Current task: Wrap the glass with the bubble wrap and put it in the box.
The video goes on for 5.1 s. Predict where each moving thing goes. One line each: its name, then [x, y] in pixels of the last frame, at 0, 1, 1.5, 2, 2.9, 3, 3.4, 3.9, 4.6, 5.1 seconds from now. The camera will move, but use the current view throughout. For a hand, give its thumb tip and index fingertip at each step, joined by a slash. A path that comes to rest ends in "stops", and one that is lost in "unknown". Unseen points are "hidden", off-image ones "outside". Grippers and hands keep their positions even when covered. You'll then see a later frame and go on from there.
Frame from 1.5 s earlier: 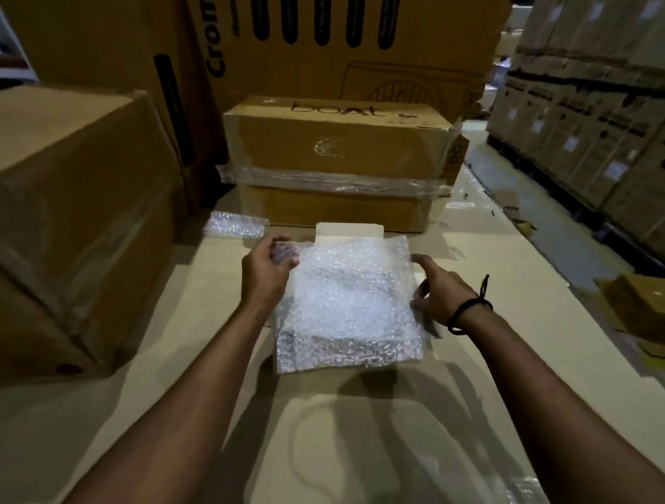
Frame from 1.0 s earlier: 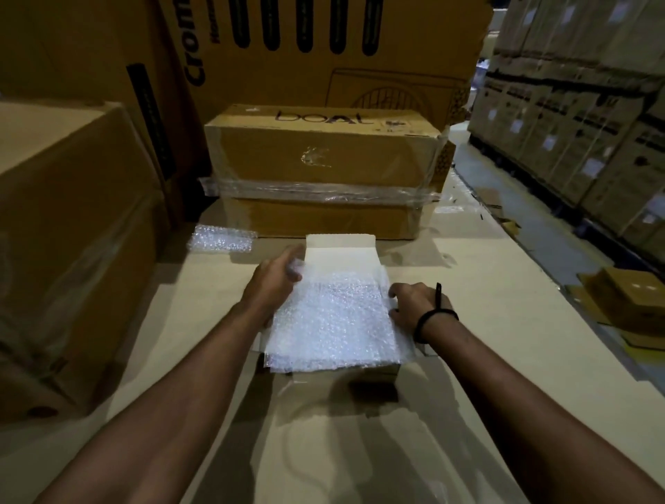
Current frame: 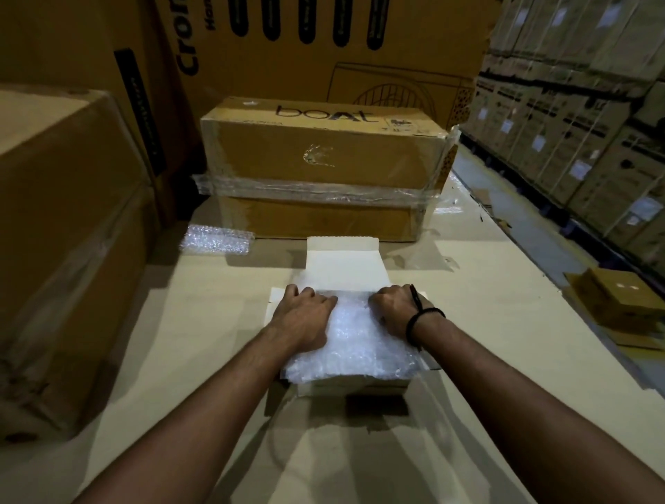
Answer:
left hand: [321, 327]/[335, 292] [307, 318]/[322, 295] [319, 318]/[327, 309] [309, 310]/[311, 310] [330, 346]/[320, 322] [332, 341]/[326, 319] [288, 334]/[305, 331] [316, 339]/[313, 339] [358, 354]/[319, 350] [362, 360]/[360, 363]
right hand: [383, 308]/[377, 308] [375, 308]/[371, 313] [393, 308]/[389, 308] [398, 302]/[396, 304] [393, 343]/[400, 335] [394, 344]/[400, 339] [401, 361]/[401, 341] [398, 354]/[393, 329] [373, 352]/[385, 325] [412, 352]/[406, 351]

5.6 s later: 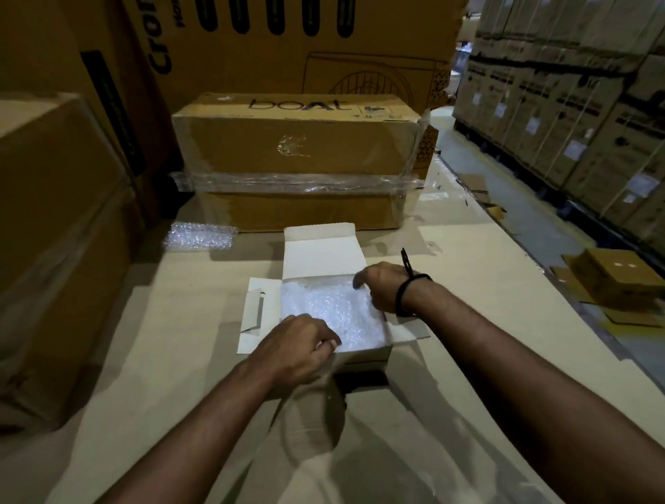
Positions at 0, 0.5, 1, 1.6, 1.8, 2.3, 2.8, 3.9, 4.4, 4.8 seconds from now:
large bubble wrap sheet: [334, 315] [331, 316] [331, 322] [333, 325] [334, 324] [334, 329] [336, 329] [336, 318] stops
left hand: [332, 338]/[333, 349] [330, 357]/[315, 368] [334, 364]/[324, 370] [316, 349]/[292, 366] [313, 351]/[291, 368] [336, 352]/[297, 354] [325, 345]/[293, 349] [294, 341]/[290, 334] [319, 328]/[323, 314] [349, 329]/[344, 316]
right hand: [374, 290]/[353, 280] [351, 279]/[334, 277] [318, 287]/[298, 290] [307, 287]/[284, 295] [308, 285]/[282, 296] [311, 294]/[276, 300] [304, 304]/[280, 310] [297, 287]/[303, 304] [310, 255]/[323, 286] [318, 259]/[339, 285]

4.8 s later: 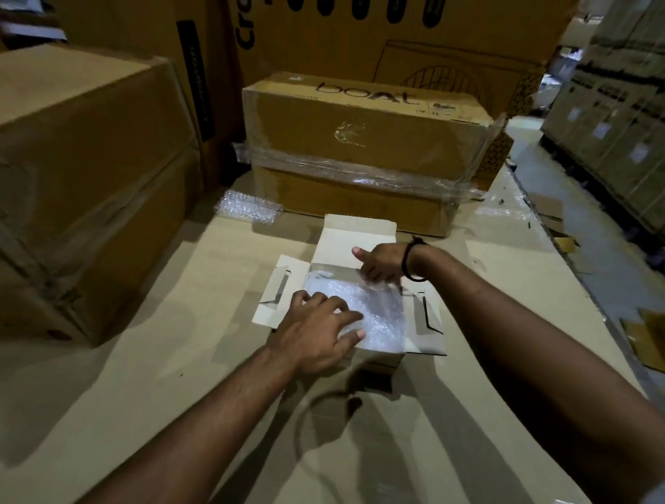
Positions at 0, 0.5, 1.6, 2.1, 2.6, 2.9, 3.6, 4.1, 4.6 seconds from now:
large bubble wrap sheet: [359, 311] [346, 305] [350, 312] [345, 311] [344, 311] [344, 310] [340, 312] [339, 311] [328, 308]
left hand: [362, 326]/[361, 312] [420, 348]/[392, 341] [307, 328]/[326, 274] [312, 334]/[316, 291] [312, 333]/[316, 296] [334, 334]/[317, 302] [315, 322]/[302, 304] [311, 327]/[308, 308] [284, 306]/[289, 297]
right hand: [349, 250]/[365, 281] [388, 312]/[401, 303] [380, 341]/[374, 288] [361, 346]/[330, 309] [359, 347]/[330, 308] [347, 326]/[358, 281] [364, 326]/[385, 296] [370, 336]/[373, 336] [306, 313]/[319, 272]

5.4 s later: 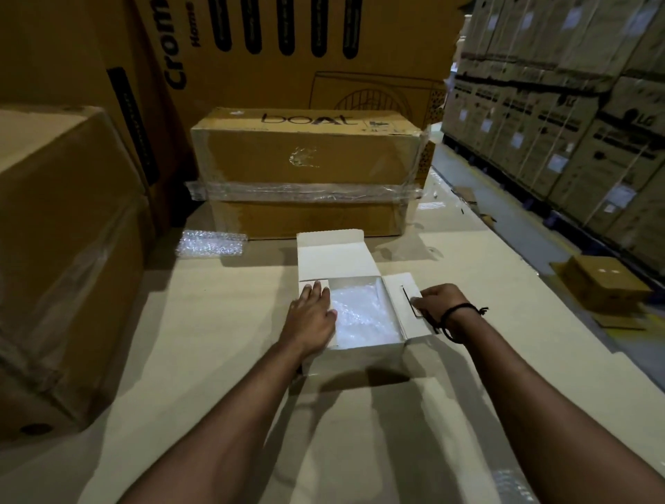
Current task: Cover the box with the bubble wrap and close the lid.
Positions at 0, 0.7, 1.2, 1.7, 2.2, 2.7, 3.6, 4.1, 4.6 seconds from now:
left hand: [333, 306]/[325, 282] [336, 308]/[327, 285] [342, 334]/[330, 299] [332, 305]/[318, 282] [330, 306]/[318, 282] [305, 266]/[287, 251] [312, 291]/[305, 276] [326, 299]/[318, 279] [322, 328]/[318, 301]
right hand: [413, 303]/[421, 314] [355, 313]/[351, 292] [357, 338]/[346, 325] [361, 293]/[360, 273] [363, 194]/[364, 211] [376, 247]/[378, 236] [376, 292]/[374, 278] [352, 297]/[355, 278] [358, 334]/[354, 303]

